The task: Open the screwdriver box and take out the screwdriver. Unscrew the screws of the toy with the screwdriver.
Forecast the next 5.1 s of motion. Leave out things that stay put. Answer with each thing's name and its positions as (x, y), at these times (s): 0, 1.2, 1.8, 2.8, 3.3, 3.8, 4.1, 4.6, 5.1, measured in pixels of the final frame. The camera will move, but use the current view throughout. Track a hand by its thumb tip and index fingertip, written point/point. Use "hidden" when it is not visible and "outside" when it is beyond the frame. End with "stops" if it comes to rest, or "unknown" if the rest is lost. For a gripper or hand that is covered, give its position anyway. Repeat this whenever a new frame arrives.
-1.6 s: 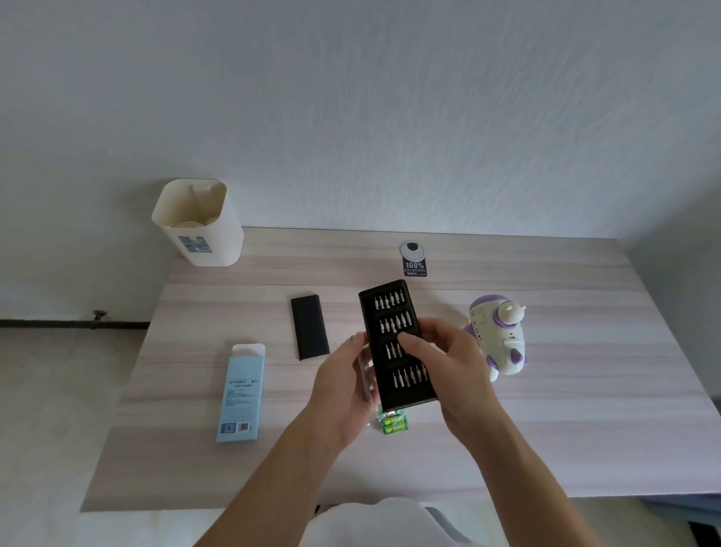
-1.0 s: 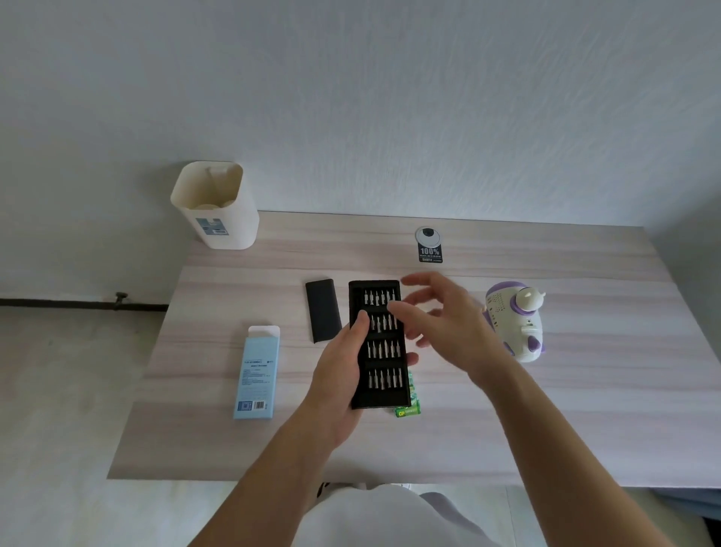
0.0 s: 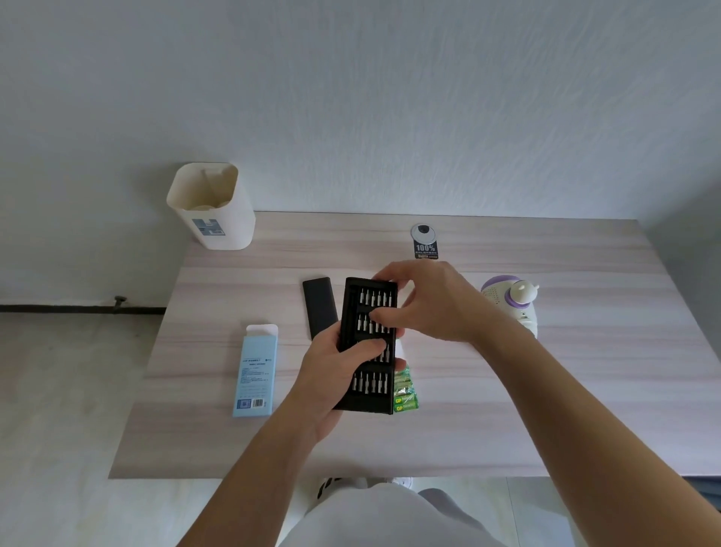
black screwdriver bit tray: (367, 345) (371, 338) (363, 349) (323, 377) stops
silver screwdriver: hidden hidden hidden hidden hidden (455, 303) (471, 311) (467, 316) (453, 318)
small metal screwdriver bit: hidden hidden (371, 328) (358, 376) (399, 315) (481, 291) (500, 296) (489, 305) (468, 311)
left hand: (381, 345)/(387, 321) (386, 345)/(389, 321) (369, 348)/(375, 332) (304, 376)/(307, 382) (371, 328)/(371, 325) (473, 306)/(477, 302) (500, 312)/(499, 309) (493, 318)/(489, 316) (473, 321)/(472, 320)
right hand: (374, 312)/(370, 285) (375, 317)/(374, 309) (372, 324)/(375, 327) (361, 376)/(366, 377) (410, 315)/(410, 318) (493, 289)/(492, 294) (514, 296)/(510, 301) (496, 308)/(496, 311) (472, 311)/(471, 314)

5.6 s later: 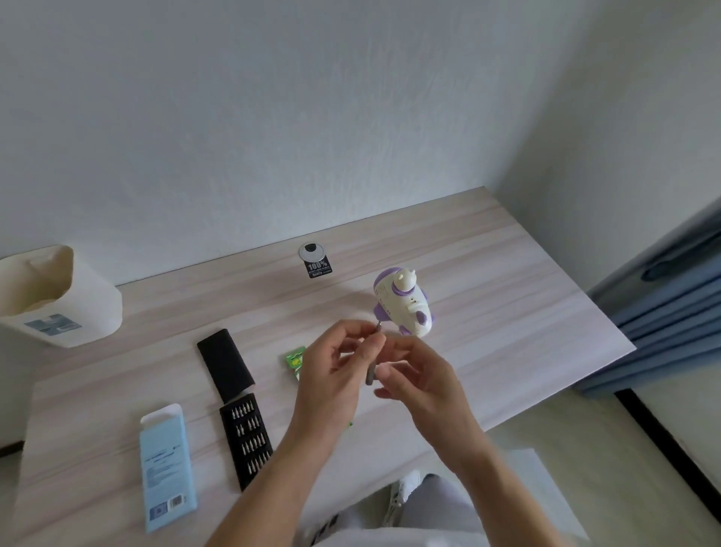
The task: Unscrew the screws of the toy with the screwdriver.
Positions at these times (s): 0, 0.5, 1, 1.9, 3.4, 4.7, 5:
silver screwdriver: (373, 359) (461, 282) (468, 264) (437, 285) (421, 285) (428, 284) (431, 285)
small metal screwdriver bit: (379, 327) (440, 271) (441, 276) (413, 296) stops
left hand: (379, 338)/(382, 338) (458, 277)/(457, 276) (439, 293)/(412, 286) (414, 312)/(393, 275) stops
right hand: (372, 368)/(374, 352) (470, 297)/(466, 295) (470, 264)/(459, 271) (435, 284)/(436, 285) (421, 289)/(429, 285) (415, 289)/(433, 287) (416, 283)/(443, 289)

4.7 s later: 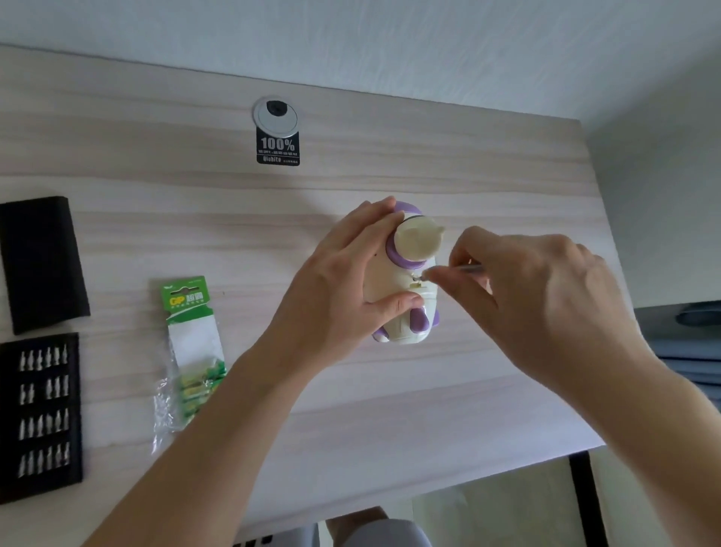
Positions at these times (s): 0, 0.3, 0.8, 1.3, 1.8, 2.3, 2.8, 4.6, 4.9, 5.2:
right hand: (436, 269)/(472, 277) (445, 258)/(492, 289) (440, 256)/(473, 272) (447, 272)/(455, 261) (449, 276)/(462, 276) (442, 268)/(470, 286) (435, 264)/(473, 287) (426, 258)/(460, 271) (427, 263)/(467, 280) (428, 260)/(477, 285)

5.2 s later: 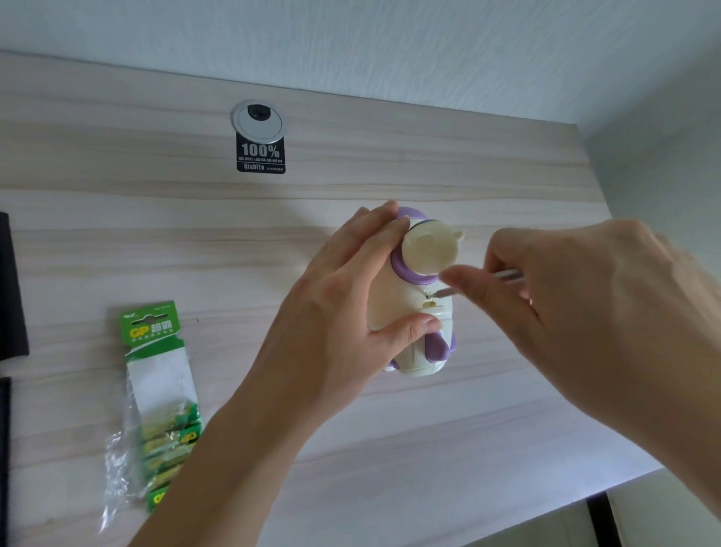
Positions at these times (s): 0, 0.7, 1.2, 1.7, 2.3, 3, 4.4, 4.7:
silver screwdriver: (498, 277) (479, 273) (501, 276) (502, 277) (489, 273) (483, 272) (519, 293) (546, 298)
small metal screwdriver bit: (430, 295) (431, 293) (433, 294) (433, 295) (432, 294) (431, 292) (454, 292) (473, 290)
left hand: (433, 317)/(412, 221) (433, 319)/(409, 220) (435, 318)/(413, 220) (435, 321)/(417, 221) (435, 320)/(415, 220) (433, 321)/(414, 220) (433, 326)/(428, 223) (421, 318)/(396, 306)
right hand: (448, 271)/(507, 299) (452, 285)/(462, 275) (455, 270)/(494, 284) (467, 270)/(497, 292) (447, 284)/(470, 274) (458, 298)/(458, 271) (493, 298)/(503, 301) (516, 300)/(527, 303)

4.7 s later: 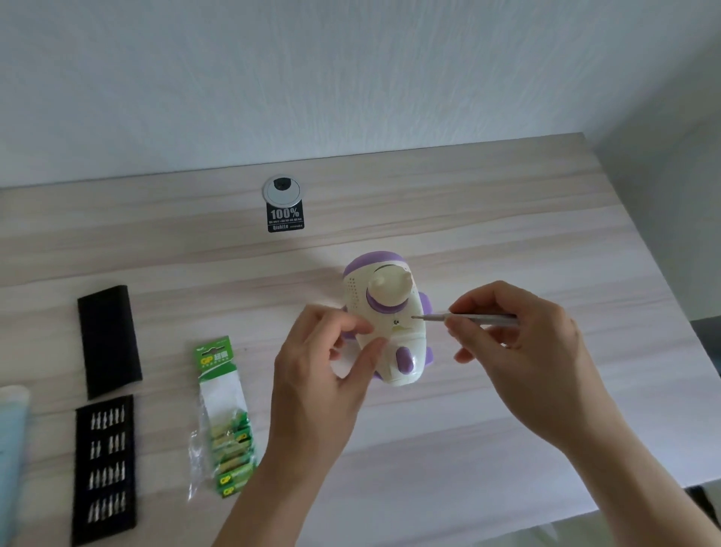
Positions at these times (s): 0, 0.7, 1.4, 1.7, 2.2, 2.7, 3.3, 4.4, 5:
silver screwdriver: (473, 319) (479, 328) (477, 326) (475, 333) (478, 335) (479, 334) (480, 335) (443, 369) (452, 377)
small metal screwdriver bit: (417, 317) (436, 314) (436, 314) (434, 322) (436, 321) (436, 320) (440, 319) hidden hidden
tiny screw: (397, 323) hidden hidden hidden hidden hidden hidden hidden (324, 392)
left hand: (379, 341)/(364, 333) (396, 324)/(398, 319) (388, 321)/(392, 323) (384, 320)/(391, 323) (392, 321)/(393, 321) (386, 329)/(391, 331) (386, 320)/(386, 325) (322, 392)/(322, 394) (316, 392)/(320, 398)
right hand: (452, 322)/(457, 324) (468, 331)/(465, 323) (467, 326)/(468, 321) (465, 333)/(468, 329) (468, 332)/(466, 334) (470, 332)/(470, 335) (474, 330)/(472, 334) (445, 372)/(452, 378) (447, 378)/(456, 383)

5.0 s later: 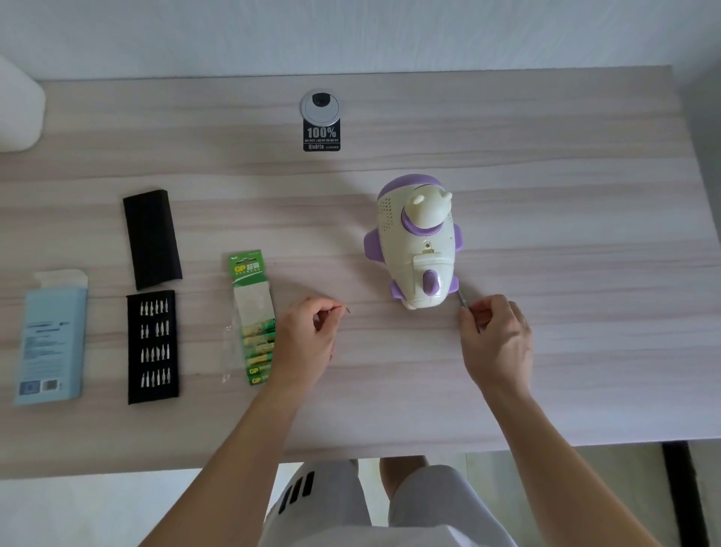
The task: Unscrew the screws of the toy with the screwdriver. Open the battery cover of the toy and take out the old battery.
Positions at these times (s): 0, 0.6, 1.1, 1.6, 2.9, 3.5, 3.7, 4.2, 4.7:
white battery cover with purple fin: (429, 277) (429, 277) (429, 277) (431, 274) (427, 275) (440, 278) (505, 260) (511, 286) (515, 286)
left hand: (340, 308)/(342, 314) (414, 316)/(383, 206) (427, 306)/(416, 191) (424, 309)/(401, 188) (422, 311)/(399, 190) (429, 306)/(405, 188) (428, 312)/(407, 187) (429, 310)/(405, 189) (437, 267)/(411, 182)
right hand: (465, 312)/(474, 319) (453, 275)/(457, 264) (447, 251)/(431, 246) (436, 248)/(430, 251) (431, 243)/(435, 250) (444, 262)/(439, 258) (523, 239)/(516, 234) (517, 269)/(518, 271) (526, 259)/(524, 261)

